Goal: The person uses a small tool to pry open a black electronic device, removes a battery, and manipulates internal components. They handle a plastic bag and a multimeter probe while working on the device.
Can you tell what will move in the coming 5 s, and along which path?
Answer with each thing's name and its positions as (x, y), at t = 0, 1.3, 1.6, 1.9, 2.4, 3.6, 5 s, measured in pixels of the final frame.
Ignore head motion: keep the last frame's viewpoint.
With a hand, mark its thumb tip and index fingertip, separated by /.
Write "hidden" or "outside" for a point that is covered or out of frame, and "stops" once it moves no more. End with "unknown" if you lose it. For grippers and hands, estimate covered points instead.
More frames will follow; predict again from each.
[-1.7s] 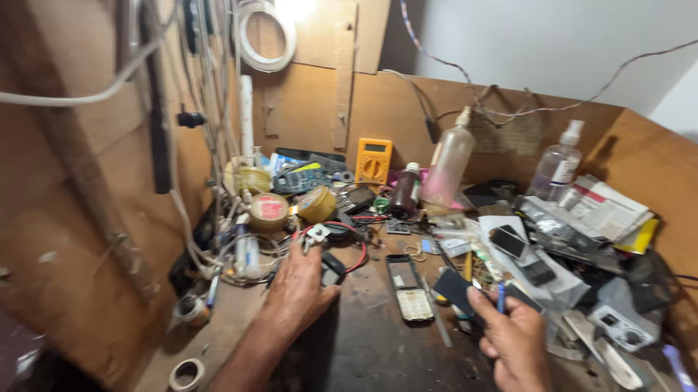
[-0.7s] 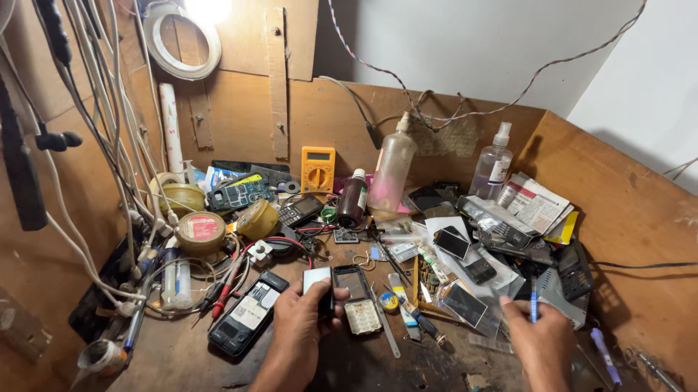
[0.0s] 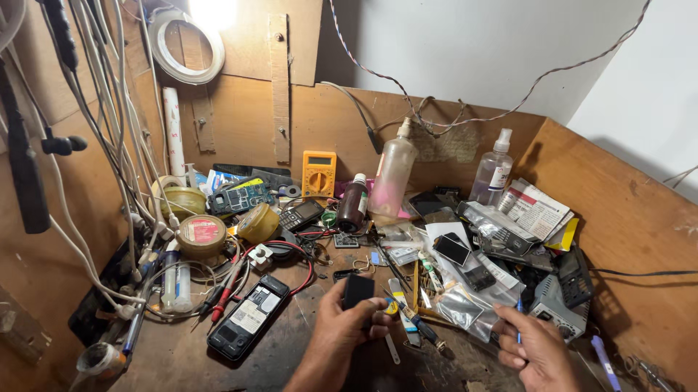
small blue screwdriver: (519, 323) (455, 318) (448, 320) (440, 313) (437, 301) (512, 197) (416, 256)
small black LCD panel: (358, 296) (365, 299) (359, 301) (359, 302) (352, 296) (327, 303) hidden
clear zip bag containing a phone screen: (469, 314) (414, 302) (405, 313) (402, 313) (402, 297) stops
small clear plastic bag: hidden hidden hidden hidden (492, 222) (491, 219) (373, 302)
left hand: (375, 298)/(372, 286) (398, 291)/(388, 294) (397, 298)/(383, 289) (393, 297)/(381, 290) (378, 286)/(366, 281) (343, 293)/(343, 286) (362, 279)/(361, 292)
right hand: (500, 310)/(505, 320) (427, 314)/(429, 319) (425, 313)/(426, 318) (416, 315)/(410, 314) (413, 306)/(409, 307) (505, 209)/(513, 208) (392, 269)/(389, 273)

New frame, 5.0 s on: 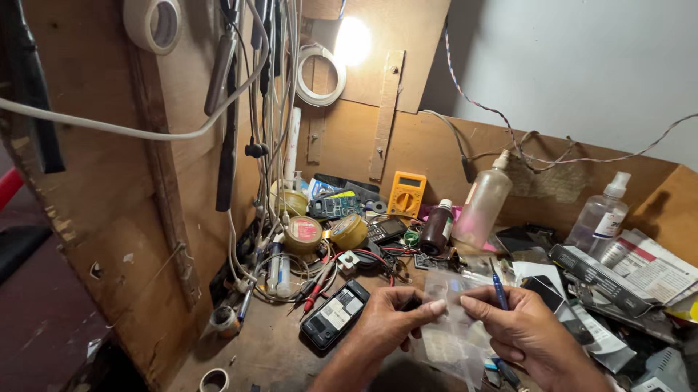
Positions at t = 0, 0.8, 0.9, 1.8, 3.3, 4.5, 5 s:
small blue screwdriver: (499, 292) (450, 338) (451, 336) (550, 299) (501, 334) outside outside
small black LCD panel: hidden hidden hidden (485, 297) (444, 345) outside outside
small clear plastic bag: (452, 327) (445, 280) (449, 278) (433, 348) (453, 322) outside outside
left hand: (440, 303)/(436, 316) (429, 277)/(425, 285) (433, 282)/(429, 289) (432, 325)/(430, 325) (426, 287)/(448, 295) (531, 380)/(543, 381) outside
right hand: (471, 300)/(466, 303) (414, 335)/(411, 331) (421, 335)/(424, 331) (508, 303)/(510, 292) (469, 347)/(470, 333) outside outside

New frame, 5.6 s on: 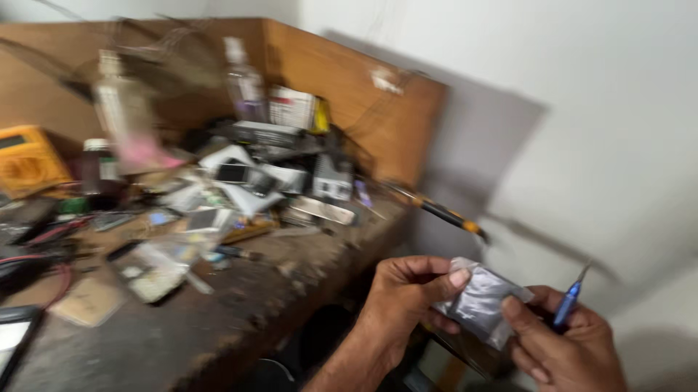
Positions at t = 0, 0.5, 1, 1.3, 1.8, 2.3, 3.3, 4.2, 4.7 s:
black mobile phone with white label: (11, 340) hidden hidden hidden hidden hidden (21, 344) (76, 351) (86, 348)
small blue screwdriver: (567, 304) outside outside outside outside (498, 193) (161, 278) (151, 285) (157, 263)
small black LCD panel: (482, 303) outside outside outside hidden hidden hidden hidden hidden
small clear plastic bag: (482, 302) outside outside outside hidden hidden hidden hidden hidden
left hand: (464, 274)/(468, 276) outside outside outside (693, 385)/(673, 347) (392, 192)/(385, 173) (79, 329)/(2, 315) (38, 329)/(43, 324) (66, 319)/(65, 309)
right hand: (510, 308)/(513, 305) outside outside outside outside (472, 186)/(470, 202) (139, 261)/(120, 253) (142, 305)/(154, 286) (142, 274)/(161, 271)

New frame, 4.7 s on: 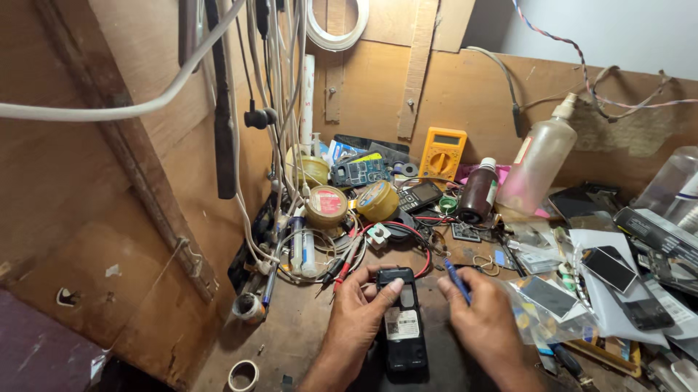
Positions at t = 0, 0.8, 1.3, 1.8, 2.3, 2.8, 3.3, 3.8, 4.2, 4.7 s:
black mobile phone with white label: (401, 321) (406, 311) (406, 310) (406, 306) (410, 307) (411, 300) (411, 294) stops
small blue screwdriver: (457, 281) (448, 286) (436, 284) (432, 282) (449, 281) (487, 263) (484, 263) (463, 256) (460, 260) (459, 261)
left hand: (398, 284)/(397, 272) (397, 292)/(380, 272) (401, 293)/(392, 283) (402, 294)/(390, 287) (401, 292)/(391, 284) (411, 288)/(399, 276) (412, 286)/(403, 273) (412, 282)/(402, 265) stops
right hand: (444, 282)/(453, 287) (429, 285)/(430, 288) (419, 282)/(430, 289) (418, 282)/(429, 287) (435, 280)/(441, 287) (479, 282)/(468, 269) (472, 266)/(463, 253) (447, 261)/(479, 228) (444, 267)/(477, 230) (443, 267)/(474, 232)

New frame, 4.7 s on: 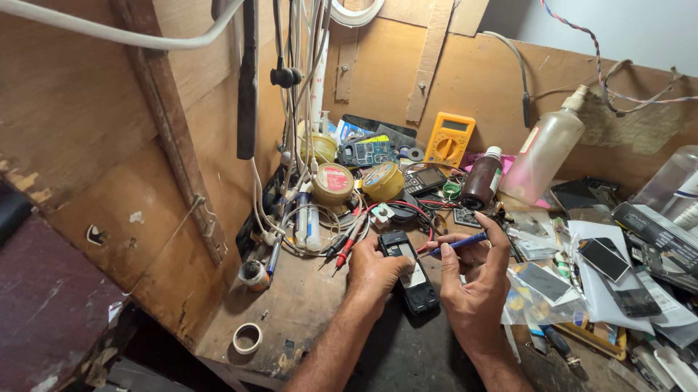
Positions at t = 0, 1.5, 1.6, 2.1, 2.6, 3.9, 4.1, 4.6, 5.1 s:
right hand: (444, 248)/(476, 214) (442, 251)/(471, 219) (440, 251)/(470, 219) (439, 252)/(467, 220) (438, 247)/(464, 220) (450, 236)/(463, 219) (447, 239)/(458, 221) (446, 238)/(458, 224) (442, 238)/(455, 227)

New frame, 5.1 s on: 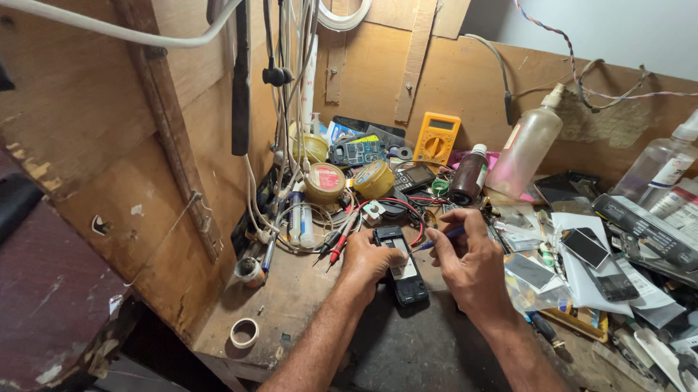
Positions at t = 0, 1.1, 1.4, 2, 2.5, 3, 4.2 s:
small blue screwdriver: (443, 237) (436, 230) (435, 230) (437, 230) (436, 231) (433, 230) (429, 230)
right hand: (431, 232)/(444, 221) (420, 234)/(434, 220) (420, 236)/(433, 221) (419, 230)/(438, 218) (422, 233)/(436, 220) (414, 228)/(437, 217) (415, 230)/(432, 219)

